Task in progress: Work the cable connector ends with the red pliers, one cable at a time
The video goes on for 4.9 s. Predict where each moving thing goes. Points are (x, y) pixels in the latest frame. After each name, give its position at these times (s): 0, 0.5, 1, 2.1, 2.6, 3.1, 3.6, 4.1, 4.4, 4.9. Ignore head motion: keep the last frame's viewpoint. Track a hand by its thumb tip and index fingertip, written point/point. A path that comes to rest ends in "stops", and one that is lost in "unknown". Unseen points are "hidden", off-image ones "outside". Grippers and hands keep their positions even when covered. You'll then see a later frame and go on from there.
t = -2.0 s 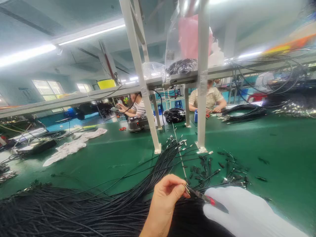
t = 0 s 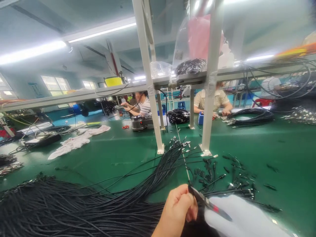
red-handled pliers: (211, 206) (210, 195) (206, 194) hidden hidden hidden hidden hidden hidden (223, 185)
black cable with metal connector: (190, 190) (193, 187) (192, 187) (174, 171) (178, 167) (180, 171) (188, 175) (189, 177) (186, 175) (185, 174)
left hand: (195, 193)/(191, 207) (196, 192)/(197, 209) (195, 187)/(197, 196) (196, 190)/(188, 184) (196, 189)/(191, 182) (199, 195)/(191, 189) (211, 208)/(204, 200) (208, 196)/(201, 194) (203, 194)/(199, 191) (199, 200)/(201, 200)
right hand: (203, 210)/(213, 224) (216, 196)/(217, 198) (203, 199)/(206, 232) unknown

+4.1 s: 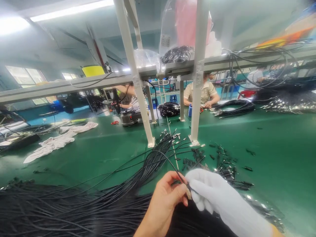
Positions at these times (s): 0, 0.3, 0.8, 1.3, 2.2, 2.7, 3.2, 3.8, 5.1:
red-handled pliers: hidden hidden (207, 172) (207, 172) (207, 172) (207, 172) (207, 172) (209, 161) (243, 150)
black cable with metal connector: (175, 169) (173, 167) (172, 166) (171, 168) (155, 160) (162, 161) (163, 142) hidden hidden
left hand: (191, 185)/(186, 183) (188, 183)/(184, 181) (185, 189)/(187, 189) (187, 193)/(188, 191) (174, 171)/(172, 171) (177, 165)/(174, 169) (172, 130)/(172, 133) (196, 176)/(198, 177) (172, 165)/(178, 166)
right hand: (187, 180)/(189, 192) (187, 183)/(181, 181) (188, 193)/(190, 199) (196, 188)/(200, 197) (224, 147)/(224, 153) (205, 166)/(205, 167) (222, 177)/(234, 187) (222, 166)/(221, 168) (230, 152)/(228, 158)

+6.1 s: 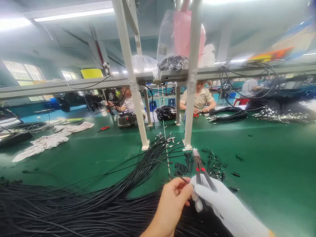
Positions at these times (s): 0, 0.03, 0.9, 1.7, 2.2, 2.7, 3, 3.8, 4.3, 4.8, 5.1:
red-handled pliers: (201, 171) (200, 172) (188, 184) (188, 183) (189, 183) (188, 183) (189, 183) (190, 185) (188, 187) stops
black cable with metal connector: (175, 173) (175, 172) (150, 163) (151, 163) (152, 163) (150, 163) (149, 163) (152, 163) (146, 164) (145, 171) (143, 181)
left hand: (194, 185)/(194, 186) (195, 185)/(195, 185) (167, 170)/(168, 176) (169, 170)/(169, 176) (171, 171)/(170, 176) (168, 171)/(169, 176) (170, 171)/(169, 176) (171, 175)/(170, 175) (169, 177)/(169, 177) (166, 179)/(171, 177) (166, 180)/(171, 177)
right hand: (189, 185)/(192, 195) (188, 186)/(193, 197) (192, 187)/(194, 169) (192, 184)/(195, 167) (194, 184)/(195, 169) (194, 185)/(194, 167) (193, 185)/(194, 168) (194, 187)/(196, 179) (193, 189)/(196, 186) (191, 192)/(194, 191) (192, 192)/(194, 191)

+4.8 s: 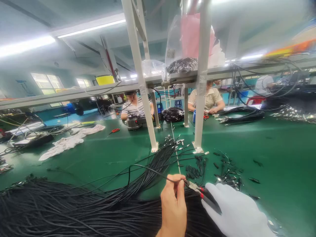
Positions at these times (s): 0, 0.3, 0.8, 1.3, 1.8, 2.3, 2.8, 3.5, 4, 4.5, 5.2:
red-handled pliers: (201, 192) (201, 192) (202, 191) (202, 194) (202, 194) (201, 191) (201, 192) (207, 184) (204, 190) (204, 193) (203, 196)
black cable with metal connector: (158, 172) (157, 183) (159, 176) (164, 166) (165, 165) (166, 163) (166, 162) (172, 166) (177, 166) (176, 166) (173, 165)
left hand: (180, 182)/(185, 180) (180, 182)/(185, 179) (181, 180)/(186, 179) (182, 182)/(186, 185) (184, 181)/(185, 187) (183, 179)/(184, 184) (185, 178)/(179, 181) (182, 176)/(182, 182) (189, 182)/(186, 190) (191, 184)/(186, 193) (188, 186)/(186, 187)
right hand: (206, 196)/(210, 195) (207, 197)/(210, 196) (208, 198)/(212, 200) (208, 199)/(210, 199) (208, 197)/(210, 197) (206, 195)/(210, 191) (206, 194)/(210, 188) (212, 186)/(213, 169) (210, 190)/(209, 173) (212, 194)/(211, 184) (213, 197)/(214, 196)

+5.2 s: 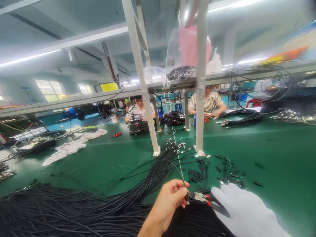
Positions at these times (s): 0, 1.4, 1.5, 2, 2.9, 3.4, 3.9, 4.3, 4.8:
black cable with metal connector: (177, 168) (168, 167) (168, 167) (167, 167) (167, 165) (167, 166) (168, 167) (172, 170) (163, 179)
left hand: (192, 188)/(190, 189) (182, 175)/(179, 184) (182, 175)/(179, 184) (182, 176)/(180, 185) (188, 181)/(186, 183) (188, 180)/(184, 185) (188, 180)/(186, 185) (194, 188)/(191, 184) (184, 189)/(188, 182)
right hand: (217, 200)/(218, 199) (210, 197)/(209, 183) (210, 199)/(208, 183) (208, 199)/(209, 185) (209, 198)/(214, 196) (207, 197)/(214, 192) (213, 194)/(216, 195) (217, 198)/(218, 194) (210, 200)/(209, 186)

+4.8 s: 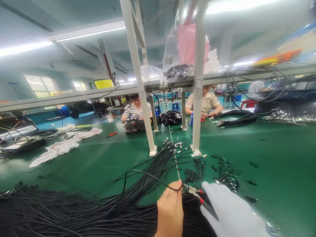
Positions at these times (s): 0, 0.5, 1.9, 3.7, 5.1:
red-handled pliers: (200, 196) (200, 198) (203, 201) hidden (205, 191)
black cable with metal connector: (159, 180) (157, 189) (172, 172) (185, 184) (182, 179)
left hand: (180, 190)/(184, 183) (177, 192)/(184, 181) (189, 185)/(187, 195) (196, 201)/(196, 203) (192, 189)/(190, 196)
right hand: (206, 201)/(205, 187) (205, 201)/(209, 202) (208, 199)/(203, 184) unknown

